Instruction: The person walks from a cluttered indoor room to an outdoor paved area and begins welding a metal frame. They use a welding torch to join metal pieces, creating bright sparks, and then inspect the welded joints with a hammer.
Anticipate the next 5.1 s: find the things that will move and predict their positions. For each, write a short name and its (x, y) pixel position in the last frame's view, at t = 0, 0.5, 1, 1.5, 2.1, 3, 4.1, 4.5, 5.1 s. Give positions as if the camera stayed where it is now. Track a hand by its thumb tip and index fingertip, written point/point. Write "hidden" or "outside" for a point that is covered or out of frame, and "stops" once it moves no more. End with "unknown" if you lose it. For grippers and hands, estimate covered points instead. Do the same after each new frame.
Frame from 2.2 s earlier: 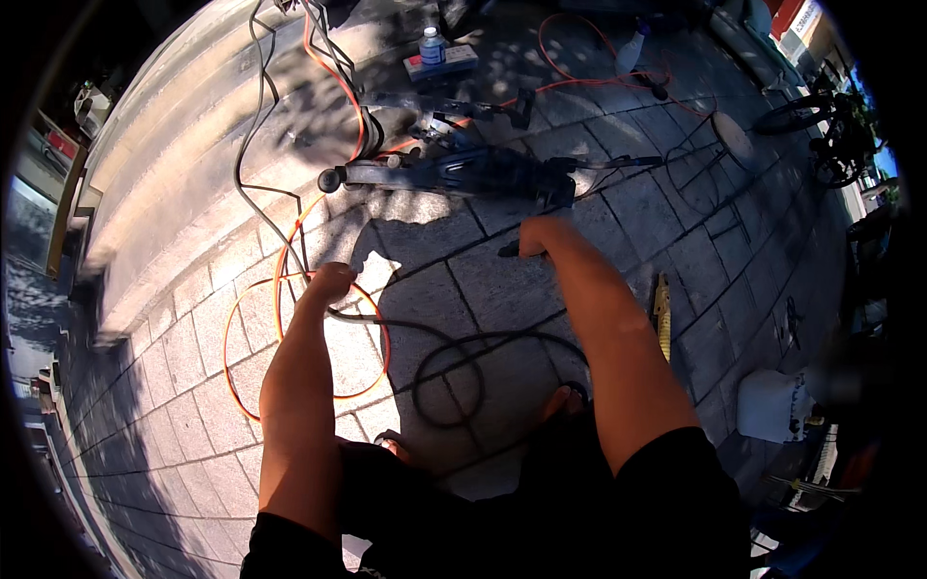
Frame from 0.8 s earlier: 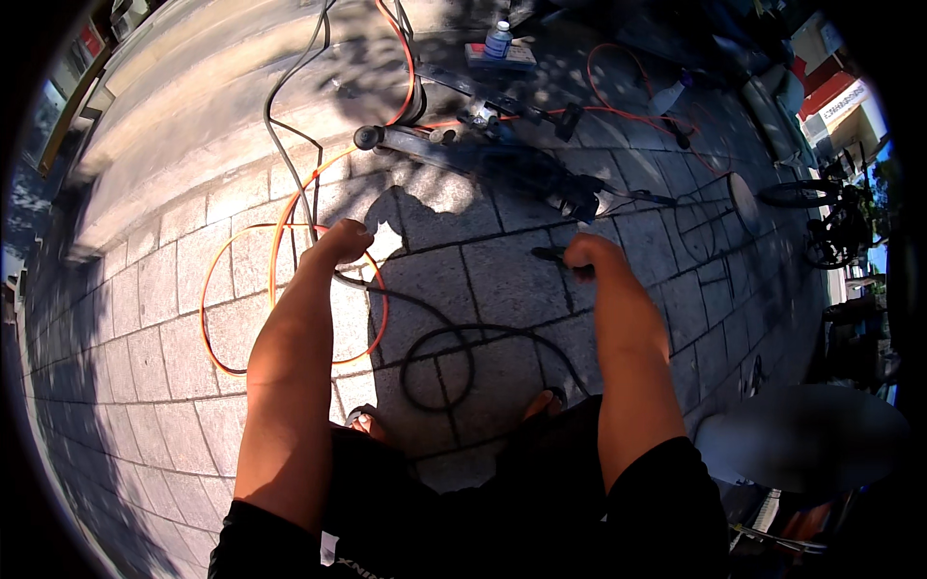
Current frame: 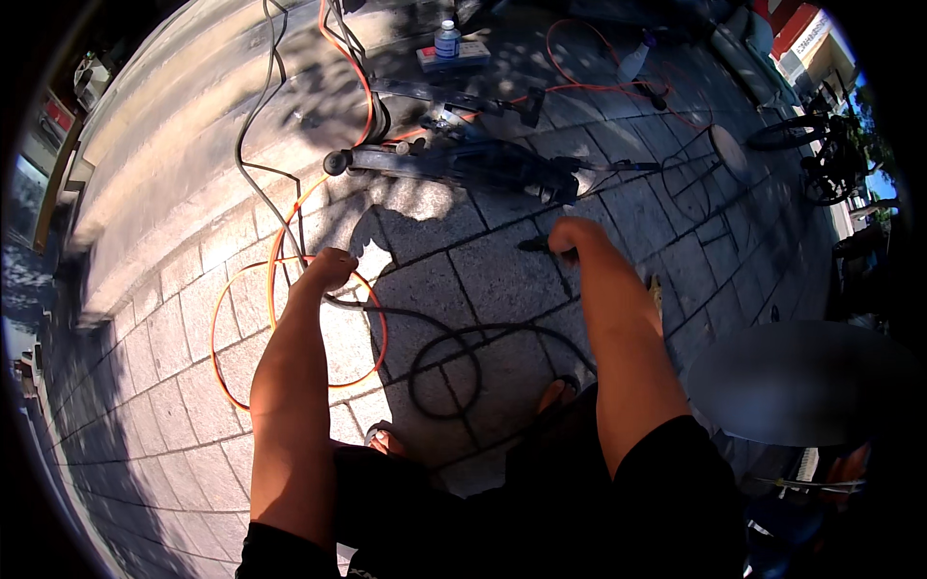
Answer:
green-handled pliers: (537, 245) (537, 244) (532, 242) (540, 243) (475, 143) (447, 139) (437, 140) (437, 135) (428, 135)
left hand: (354, 263)/(349, 268) (356, 262)/(351, 264) (352, 264)/(347, 264) (372, 249)/(362, 256) (346, 173)/(333, 158) (373, 136)/(359, 108) (346, 145)/(335, 123) stops
right hand: (566, 254)/(566, 261) (564, 250)/(568, 258) (561, 248)/(565, 257) (558, 246)/(570, 249) (476, 154)/(489, 167) (441, 150)/(458, 154) (440, 162)/(454, 159) (431, 167)/(447, 172) (428, 162)/(443, 170)

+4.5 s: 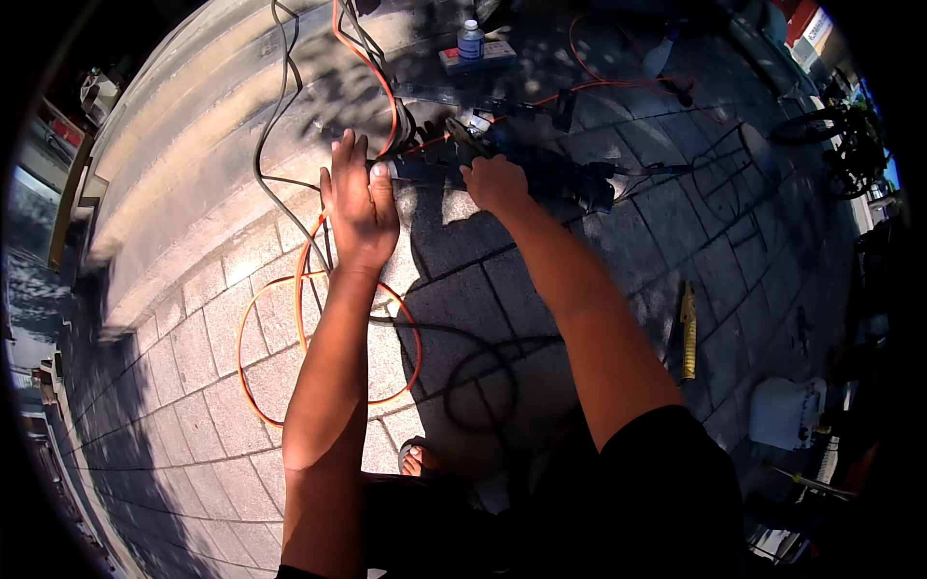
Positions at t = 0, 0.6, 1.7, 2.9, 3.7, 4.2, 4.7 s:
green-handled pliers: (463, 143) (454, 143) (455, 160) (492, 138) (462, 201) (494, 262) (504, 263)
left hand: (378, 168)/(360, 141) (374, 165)/(356, 138) (367, 155)/(350, 133) (373, 155)/(358, 133) (362, 152)/(345, 132) (366, 188)/(345, 165) (405, 256)/(394, 243)
right hand: (459, 177)/(475, 182) (455, 173)/(471, 179) (453, 160)/(457, 181) (467, 151)/(467, 169) (475, 219)/(492, 222) (522, 270)/(517, 264) (495, 266)/(490, 265)

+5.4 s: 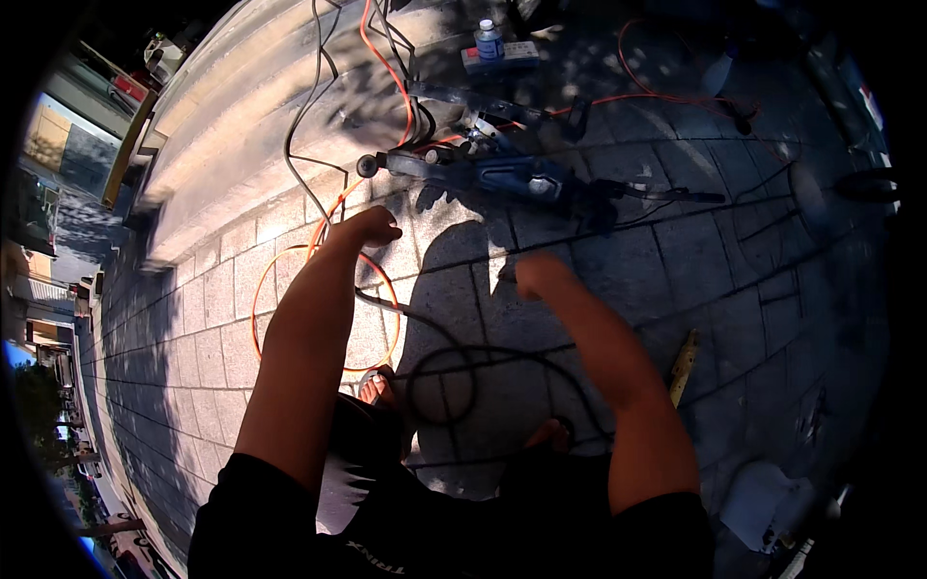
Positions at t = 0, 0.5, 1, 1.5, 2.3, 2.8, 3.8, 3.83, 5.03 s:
green-handled pliers: (508, 274) (509, 285) (510, 286) (511, 287) (522, 287) stops
left hand: (399, 231)/(392, 223) (414, 229)/(403, 229) (443, 236)/(434, 248) (440, 229)/(428, 238) (420, 225)/(426, 227) (422, 224)/(436, 222) (395, 221)/(402, 222) (394, 221)/(401, 223) (451, 250)/(454, 243)
right hand: (532, 293)/(531, 288) (531, 291)/(533, 287) (511, 292)/(516, 291) (527, 291)/(535, 291) (524, 290)/(547, 284) (527, 283)/(552, 285) (526, 286)/(555, 289) (526, 287)/(556, 290) (530, 295)/(557, 289)

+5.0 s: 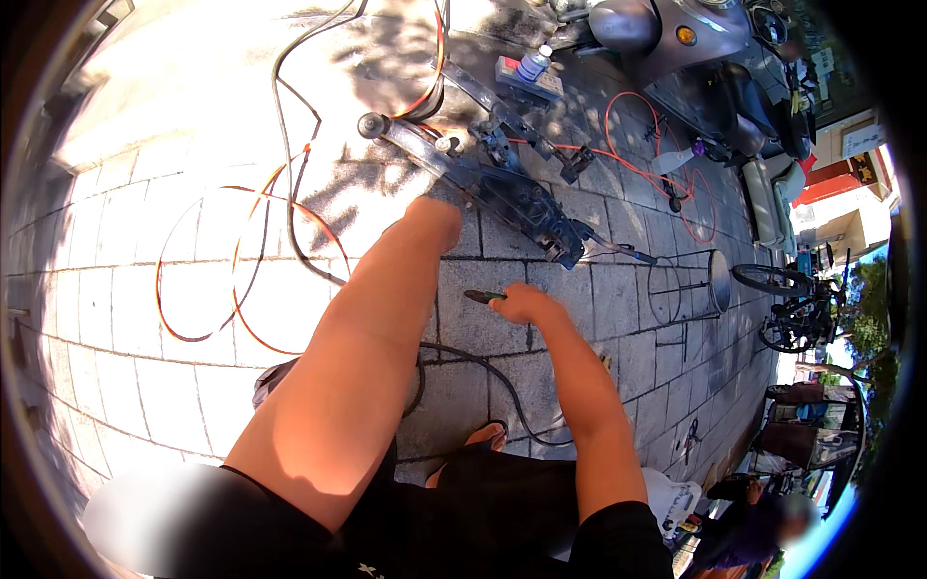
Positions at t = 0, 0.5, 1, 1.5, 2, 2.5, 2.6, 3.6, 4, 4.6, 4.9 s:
green-handled pliers: (485, 298) (505, 279) (514, 234) (493, 266) (475, 292) (482, 260) (480, 253) (481, 205) (492, 220) (517, 162) (514, 160)
left hand: (435, 244)/(434, 237) (419, 235)/(421, 224) (419, 235)/(421, 226) (416, 223)/(413, 214) (396, 230)/(393, 222) (444, 164)/(436, 144) (436, 162)/(427, 134) (418, 140)/(413, 107) (417, 138)/(410, 110) (466, 113)/(465, 85) (477, 116)/(476, 88)
right hand: (492, 304)/(511, 302) (511, 280)/(525, 299) (520, 232)/(524, 249) (511, 282)/(524, 286) (479, 307)/(499, 298) (481, 275)/(495, 280) (477, 266)/(492, 267) (467, 236)/(478, 250) (476, 236)/(489, 237) (489, 174)/(506, 181) (494, 171)/(504, 178)

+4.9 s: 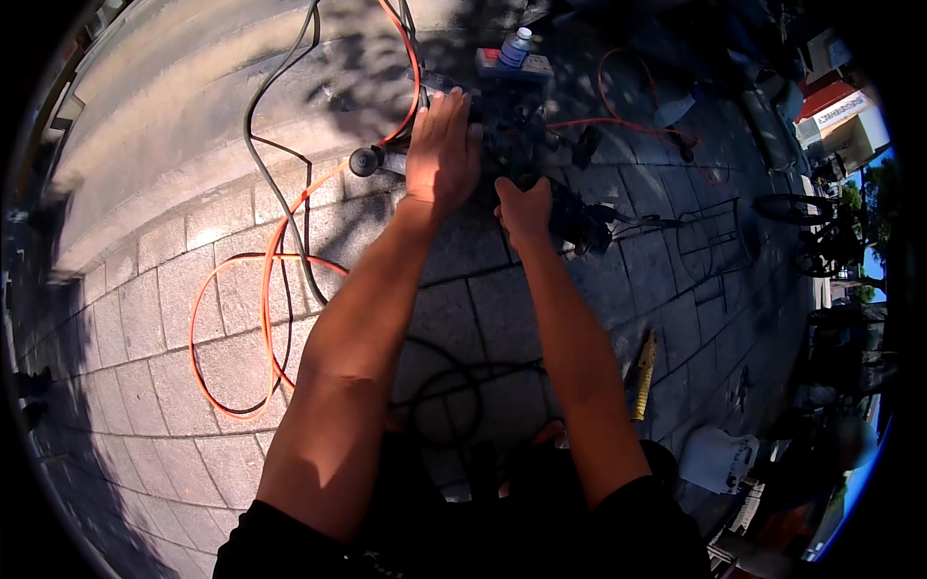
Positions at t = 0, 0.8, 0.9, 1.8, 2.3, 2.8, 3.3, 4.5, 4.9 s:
green-handled pliers: (521, 162) (491, 179) (489, 178) (497, 167) (475, 194) (479, 179) (485, 178) (519, 164) (502, 173)
left hand: (472, 131)/(463, 100) (453, 137)/(441, 109) (451, 138)/(440, 111) (439, 141)/(427, 115) (434, 140)/(423, 115) (435, 140)/(427, 115) (431, 140)/(418, 115) (437, 147)/(426, 124) (434, 147)/(422, 125)
right hand: (504, 180)/(515, 184) (481, 196)/(500, 196) (480, 199)/(499, 199) (494, 203)/(515, 185) (488, 216)/(509, 193) (486, 208)/(508, 186) (498, 207)/(519, 186) (496, 200)/(517, 201) (492, 209)/(514, 205)

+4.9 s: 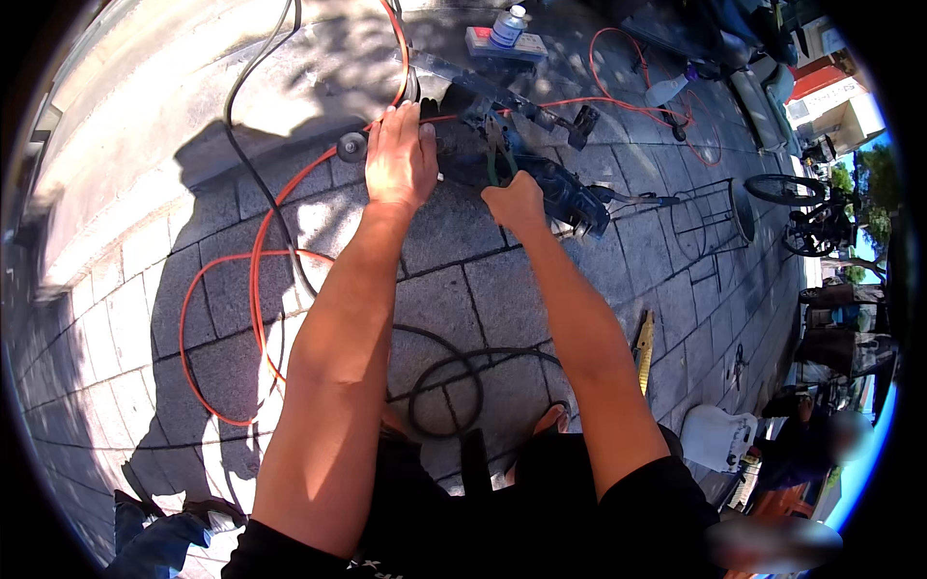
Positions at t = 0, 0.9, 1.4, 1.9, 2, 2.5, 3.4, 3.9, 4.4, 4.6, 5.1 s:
green-handled pliers: (498, 153) (548, 131) (514, 143) (549, 123) (501, 154) (525, 139) (531, 343) (525, 343) (523, 346) (521, 346) hidden
left hand: (429, 127)/(415, 104) (429, 123)/(413, 102) (432, 124)/(417, 101) (427, 127)/(413, 105) (428, 128)/(415, 106) (431, 127)/(419, 106) (368, 137)/(354, 117) (307, 174)/(306, 168) (344, 187)/(349, 184) (341, 187)/(342, 184) (366, 191)/(368, 186)
right hand: (489, 191)/(511, 187) (505, 171)/(525, 171) (503, 173)/(520, 171) (501, 156)/(519, 157) (493, 173)/(511, 171) (496, 178)/(507, 183) (561, 357)/(560, 345) (551, 353)/(548, 347) (553, 360)/(548, 355) (547, 356)/(543, 351) (551, 359)/(553, 353)

